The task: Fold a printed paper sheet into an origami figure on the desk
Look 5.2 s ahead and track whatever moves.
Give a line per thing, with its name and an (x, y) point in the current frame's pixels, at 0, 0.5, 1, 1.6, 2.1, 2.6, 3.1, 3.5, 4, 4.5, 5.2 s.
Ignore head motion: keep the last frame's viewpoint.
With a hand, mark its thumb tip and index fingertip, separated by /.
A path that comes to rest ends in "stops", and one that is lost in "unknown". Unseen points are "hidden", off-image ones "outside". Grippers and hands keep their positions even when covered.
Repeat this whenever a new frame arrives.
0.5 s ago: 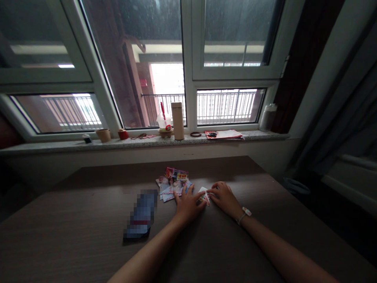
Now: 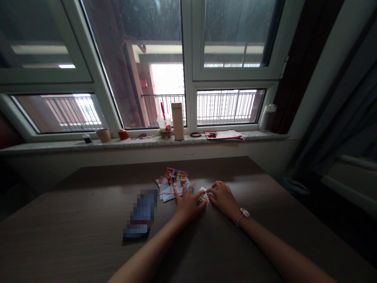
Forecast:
left hand: (205, 202)/(204, 192) (202, 201)/(201, 192) (201, 203)/(202, 196) (201, 201)/(201, 200) (201, 200)/(201, 197) (202, 199)/(201, 197) (201, 198)/(202, 197) (202, 201)/(203, 200) stops
right hand: (209, 195)/(207, 192) (208, 197)/(205, 193) (209, 198)/(205, 195) (209, 198)/(206, 199) (207, 201)/(207, 203) (206, 198)/(205, 196) (207, 201)/(204, 201) (211, 195)/(208, 196) (209, 197)/(204, 195) stops

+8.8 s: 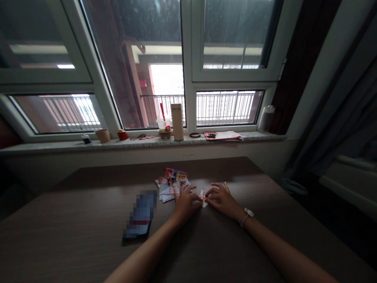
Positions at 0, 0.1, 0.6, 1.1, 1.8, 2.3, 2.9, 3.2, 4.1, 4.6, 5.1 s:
right hand: (206, 201)/(205, 204) (206, 201)/(205, 204) (207, 197)/(205, 199) (206, 197)/(204, 198) (209, 201)/(206, 198) (209, 195)/(208, 197) (208, 195)/(208, 197) (208, 194)/(208, 196) (212, 190)/(209, 191) (210, 199)/(207, 198) (213, 200)/(207, 198)

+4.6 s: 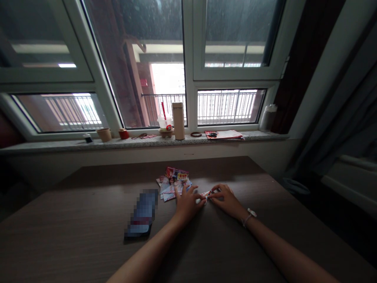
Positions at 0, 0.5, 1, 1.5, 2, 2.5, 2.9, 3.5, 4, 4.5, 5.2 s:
right hand: (212, 198)/(208, 197) (214, 199)/(209, 197) (215, 197)/(210, 194) (216, 192)/(212, 190) (210, 193)/(209, 194) (208, 194)/(209, 195) (207, 199)/(210, 195) (205, 203)/(210, 195) (210, 195)/(210, 196) (209, 198)/(209, 198) (211, 190)/(209, 190)

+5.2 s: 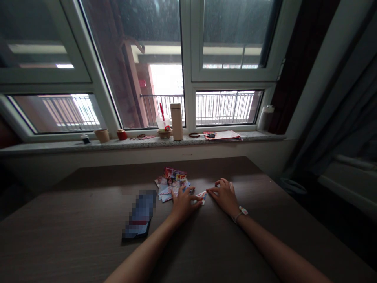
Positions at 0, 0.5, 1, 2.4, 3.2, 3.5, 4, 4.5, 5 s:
right hand: (209, 191)/(208, 191) (209, 191)/(208, 193) (206, 194)/(208, 194) (207, 195)/(209, 195) (207, 198)/(209, 193) (207, 198)/(209, 191) (210, 191)/(210, 189) (212, 189)/(211, 188) (207, 198)/(203, 198)

